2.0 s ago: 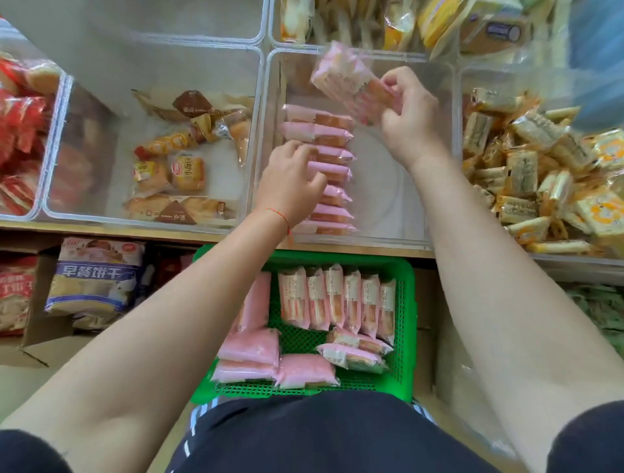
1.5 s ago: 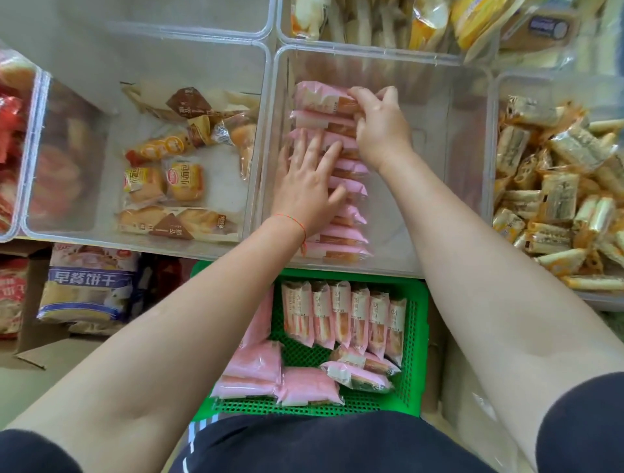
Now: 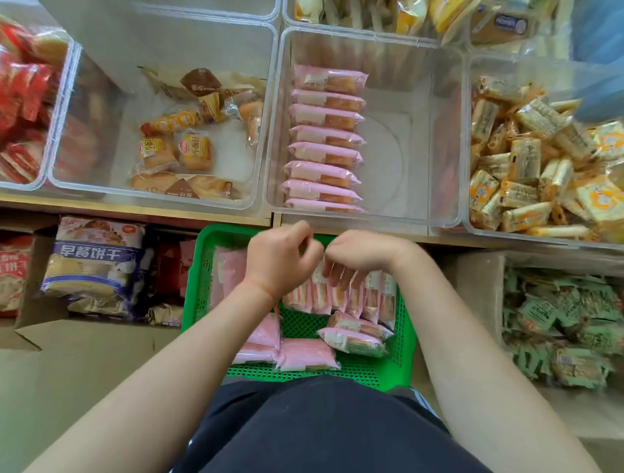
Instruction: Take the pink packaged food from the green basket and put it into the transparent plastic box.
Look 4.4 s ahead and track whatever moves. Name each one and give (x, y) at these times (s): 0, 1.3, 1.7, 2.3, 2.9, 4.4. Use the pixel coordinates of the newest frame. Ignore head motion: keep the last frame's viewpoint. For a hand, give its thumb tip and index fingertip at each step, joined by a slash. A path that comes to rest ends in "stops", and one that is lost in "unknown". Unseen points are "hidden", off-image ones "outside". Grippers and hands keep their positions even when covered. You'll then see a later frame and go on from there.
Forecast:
pink wrapped sandwich cake: (321, 295) (316, 290) (367, 181) (389, 183) (381, 204) (398, 218)
pink wrapped sandwich cake: (339, 296) (339, 296) (339, 296) (339, 296) (339, 296) (327, 276)
left hand: (311, 239)/(303, 248) (292, 242)/(299, 263) (326, 146)/(320, 152) (341, 201)/(336, 204) (312, 190)/(312, 192) (289, 285)/(288, 298)
right hand: (333, 256)/(328, 278) (326, 291)/(316, 285) (356, 187)/(352, 177) (417, 190)/(404, 187) (380, 212)/(368, 213) (333, 281)/(359, 259)

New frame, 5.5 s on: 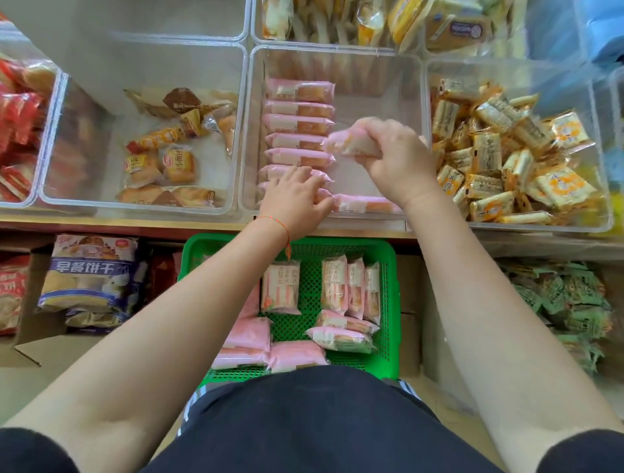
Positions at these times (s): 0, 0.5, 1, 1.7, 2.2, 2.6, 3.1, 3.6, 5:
pink wrapped sandwich cake: (355, 142) (348, 191) (344, 189) (363, 196) stops
pink wrapped sandwich cake: (334, 284) (334, 284) (334, 284) (329, 275) (317, 281) (336, 255) (367, 121) (354, 171) (359, 182)
left hand: (330, 195)/(327, 183) (326, 198)/(325, 184) (321, 193)/(313, 205) (285, 284)/(289, 288) (292, 275)/(285, 273) (314, 242)/(313, 254) (325, 194)/(324, 196) (323, 188)/(317, 179) (307, 233)/(296, 252)
right hand: (356, 147)/(354, 130) (346, 184)/(345, 181) (359, 179)/(349, 184) (326, 295)/(343, 278) (319, 287)/(323, 271) (325, 241)/(324, 241) (375, 135)/(386, 124) (366, 166)/(358, 164) (332, 262)/(328, 276)

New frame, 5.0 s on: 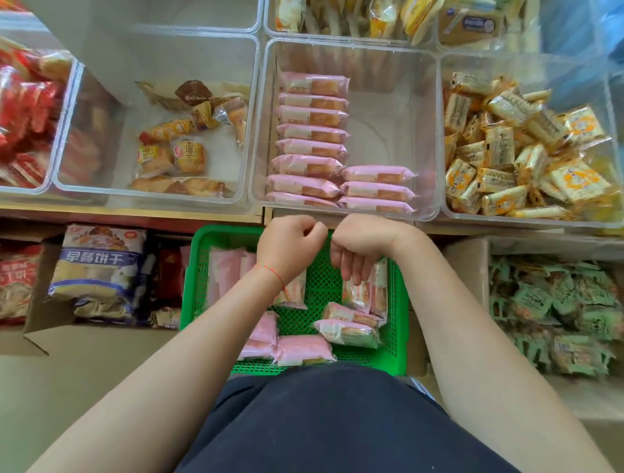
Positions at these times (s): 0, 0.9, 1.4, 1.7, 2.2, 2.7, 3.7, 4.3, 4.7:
pink wrapped sandwich cake: (357, 293) (332, 275) (337, 221) (397, 103) (358, 148) (361, 159) (381, 157) stops
pink wrapped sandwich cake: (347, 334) (347, 334) (347, 334) (347, 334) (347, 334) (347, 334) (347, 334) (345, 332) (343, 301)
left hand: (317, 224)/(306, 243) (304, 276)/(299, 280) (330, 186)/(321, 200) (311, 170)/(313, 168) (334, 178)/(335, 146) (326, 178)/(331, 147) (324, 251)/(326, 262) (302, 288)/(303, 297) (308, 275)/(308, 279)
right hand: (342, 253)/(338, 266) (330, 280)/(335, 278) (329, 223)/(314, 211) (386, 111)/(391, 96) (373, 144)/(367, 138) (354, 165)/(357, 160) (342, 288)/(344, 289) (374, 327)/(370, 321) (346, 290)/(354, 295)

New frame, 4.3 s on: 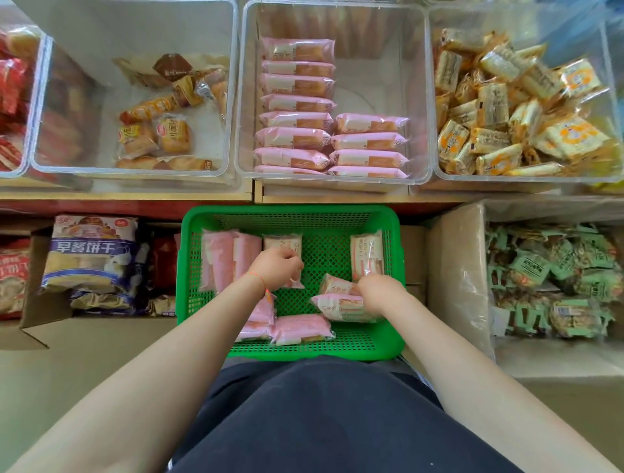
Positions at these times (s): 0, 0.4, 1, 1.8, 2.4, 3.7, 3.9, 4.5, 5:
pink wrapped sandwich cake: (343, 307) (339, 275) (335, 123) (369, 23) (344, 76) (368, 101) stops
pink wrapped sandwich cake: (337, 286) (337, 286) (337, 286) (337, 286) (337, 286) (337, 286) (337, 286) (336, 292) (344, 254)
left hand: (297, 263)/(298, 272) (302, 249)/(302, 254) (310, 129)/(319, 127) (316, 116)/(314, 110) (338, 100)/(337, 85) (317, 128)/(317, 151) (328, 214)/(332, 227) (298, 273)/(297, 279) (329, 220)/(328, 231)
right hand: (372, 299)/(367, 294) (341, 262)/(349, 266) (423, 69)/(372, 104) (357, 38)/(368, 21) (337, 84)/(355, 44) (352, 157)/(342, 174) (359, 156)/(349, 174) (337, 302)/(341, 283) (338, 230)/(330, 239)

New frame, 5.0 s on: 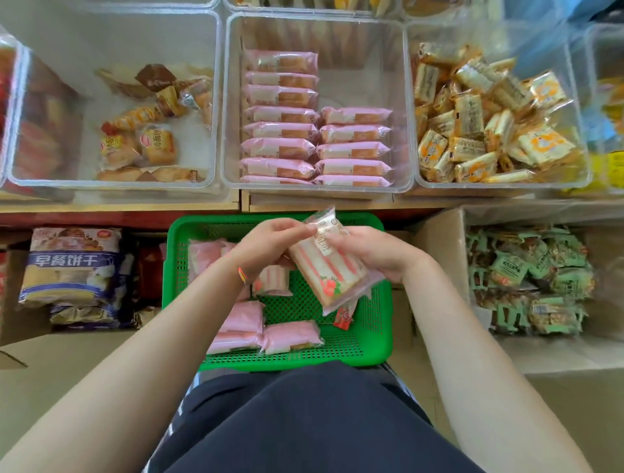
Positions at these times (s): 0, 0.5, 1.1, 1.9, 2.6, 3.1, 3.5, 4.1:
pink wrapped sandwich cake: (331, 261) (375, 66) (346, 99) stops
pink wrapped sandwich cake: (354, 265) (354, 265) (354, 265) (354, 265) (332, 262) (327, 261) (359, 218) (352, 21)
left hand: (315, 228)/(315, 238) (300, 129)/(288, 111) (294, 156)/(290, 130) (312, 175)/(309, 174) (311, 265)/(312, 273) (296, 265)/(296, 273) (333, 197)/(338, 202) (285, 104)/(285, 96)
right hand: (324, 237)/(318, 247) (373, 73)/(377, 58) (328, 111)/(338, 96) (345, 241)/(353, 253) (343, 255)/(362, 255) (334, 249)/(335, 256) (369, 172)/(369, 177) (344, 37)/(349, 14)

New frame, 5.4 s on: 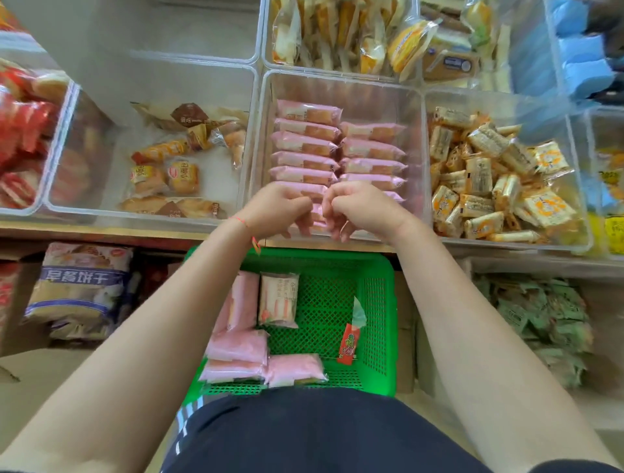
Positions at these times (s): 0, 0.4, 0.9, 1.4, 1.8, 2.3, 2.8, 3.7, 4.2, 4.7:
pink wrapped sandwich cake: (244, 300) (244, 300) (260, 293) (272, 294) (316, 272) (384, 104) (360, 108) (371, 115) (371, 115) hidden
left hand: (308, 204)/(312, 225) (247, 283)/(251, 291) (248, 291)/(257, 302) (256, 290)/(248, 300) (310, 250)/(315, 249) (333, 159)/(320, 154) (323, 153)/(310, 123) (317, 186)/(315, 186) (270, 294)/(270, 297) (269, 301)/(273, 309)
right hand: (342, 212)/(327, 216) (284, 302)/(278, 308) (248, 305)/(256, 302) (273, 305)/(274, 297) (310, 270)/(292, 262) (383, 102)/(389, 97) (372, 104)/(367, 101) (342, 164)/(342, 175) (302, 293)/(301, 296) (279, 305)/(280, 309)

